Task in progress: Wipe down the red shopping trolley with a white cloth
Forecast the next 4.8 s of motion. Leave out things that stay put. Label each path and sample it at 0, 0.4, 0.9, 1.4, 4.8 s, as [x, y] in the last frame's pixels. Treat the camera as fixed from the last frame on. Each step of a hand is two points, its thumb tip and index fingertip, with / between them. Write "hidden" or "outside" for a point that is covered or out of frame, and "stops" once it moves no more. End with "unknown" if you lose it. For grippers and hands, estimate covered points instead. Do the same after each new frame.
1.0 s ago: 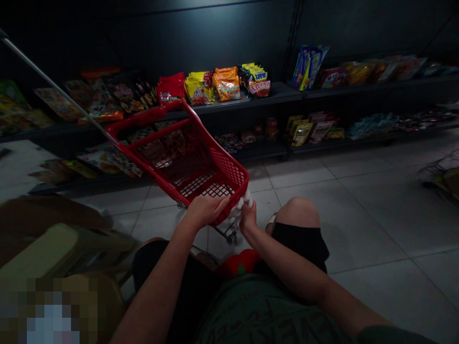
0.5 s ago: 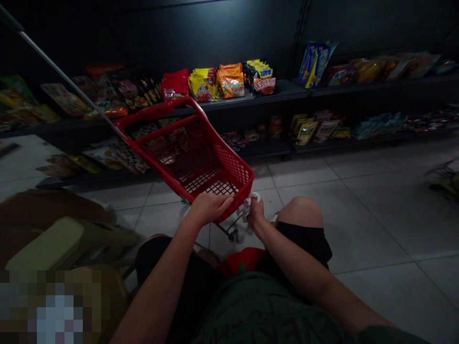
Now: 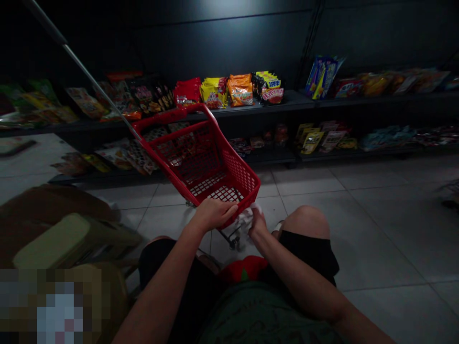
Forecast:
red shopping trolley: [203, 167] [203, 174] [210, 188] [217, 199] [217, 180]
white cloth: [253, 197] [253, 182] [251, 195] [262, 222] [206, 213]
left hand: [236, 207]/[237, 205] [232, 221]/[238, 216] [227, 245]/[230, 243] [212, 259]/[202, 268] [187, 154]/[194, 152]

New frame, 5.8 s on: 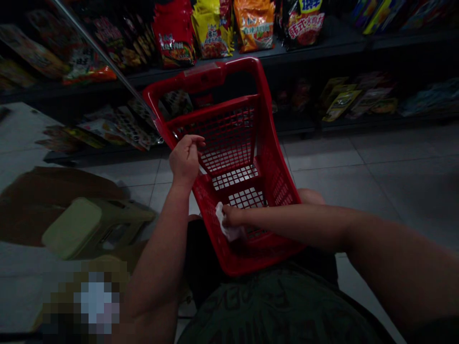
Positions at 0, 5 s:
red shopping trolley: [231, 172] [241, 188]
left hand: [194, 144]/[204, 140] [206, 146]/[213, 144]

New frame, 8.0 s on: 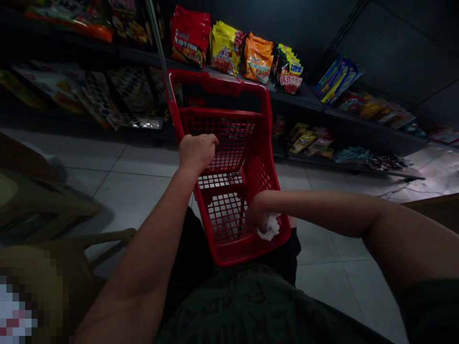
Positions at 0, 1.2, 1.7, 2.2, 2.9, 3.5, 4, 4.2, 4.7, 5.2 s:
red shopping trolley: [228, 174] [234, 180] [241, 184] [242, 187] [243, 182] [241, 178] [238, 172] [236, 171] [240, 174] [238, 183]
white cloth: [269, 226] hidden hidden [240, 158] [268, 115] [256, 118] [218, 85] [212, 85] [270, 109] [260, 163]
left hand: [213, 142]/[217, 143] [213, 138]/[220, 139] [226, 139]/[229, 140] [226, 137]/[230, 139] [228, 141]/[229, 146] [225, 144]/[226, 148] [224, 144]/[225, 148] [221, 144]/[221, 148] [224, 144]/[224, 148] [230, 155]/[226, 153]

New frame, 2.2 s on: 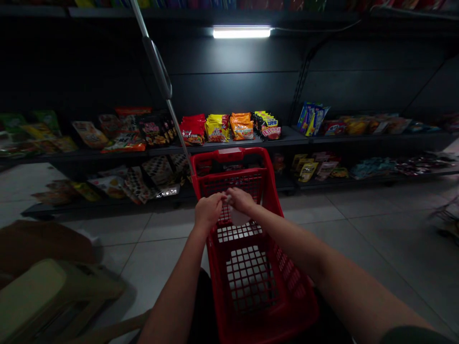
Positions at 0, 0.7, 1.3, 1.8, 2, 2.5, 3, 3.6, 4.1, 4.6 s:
red shopping trolley: [244, 244] [244, 238] [241, 234] [237, 228] [236, 227] [240, 230] [244, 237] [245, 235] [245, 233] [235, 226]
white cloth: [239, 212] [253, 170] [244, 175] [210, 162] [206, 163] [254, 165] [259, 213] [255, 200] [250, 184] [244, 169]
left hand: [220, 200]/[225, 199] [223, 203]/[226, 205] [221, 205]/[223, 208] [220, 205]/[223, 208] [218, 205]/[220, 208] [221, 205]/[223, 207] [230, 211]/[228, 209] [234, 215]/[230, 209] [218, 159]/[222, 180] unknown
right hand: [228, 200]/[227, 194] [258, 171]/[256, 169] [242, 175]/[238, 172] [206, 158]/[205, 158] [199, 158]/[197, 159] [254, 167]/[255, 168] [254, 201]/[251, 203] [269, 192]/[263, 189] unknown

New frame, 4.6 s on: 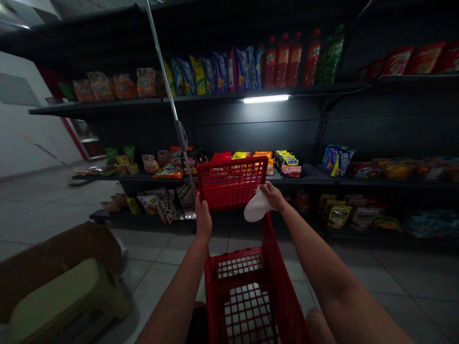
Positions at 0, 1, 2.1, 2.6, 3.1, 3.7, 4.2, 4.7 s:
red shopping trolley: [242, 263] [244, 275] [244, 267] [246, 264] [246, 263] [245, 263] [246, 267] [244, 270]
white cloth: [257, 205] [258, 200] [224, 188] [222, 175] [220, 179] [218, 184] [249, 200] [257, 209]
right hand: [261, 186]/[261, 190] [267, 183]/[269, 184] [226, 196]/[220, 194] [224, 177]/[216, 175] unknown

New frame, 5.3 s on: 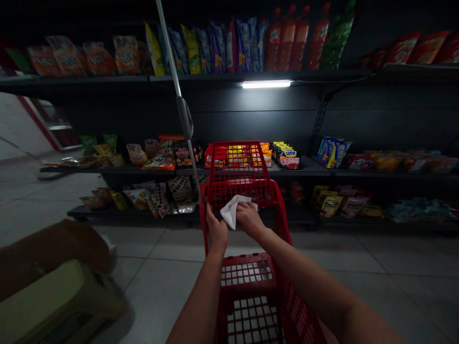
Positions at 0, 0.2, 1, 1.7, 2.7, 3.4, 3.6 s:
white cloth: [234, 209] [230, 203] [240, 203] [247, 214] [252, 214] [237, 194] [261, 199]
right hand: [232, 217]/[227, 214] [221, 217]/[217, 212] [232, 215]/[225, 203] [245, 210]/[239, 205] [254, 208]/[249, 202] [244, 208]/[235, 202] [266, 190]/[264, 184]

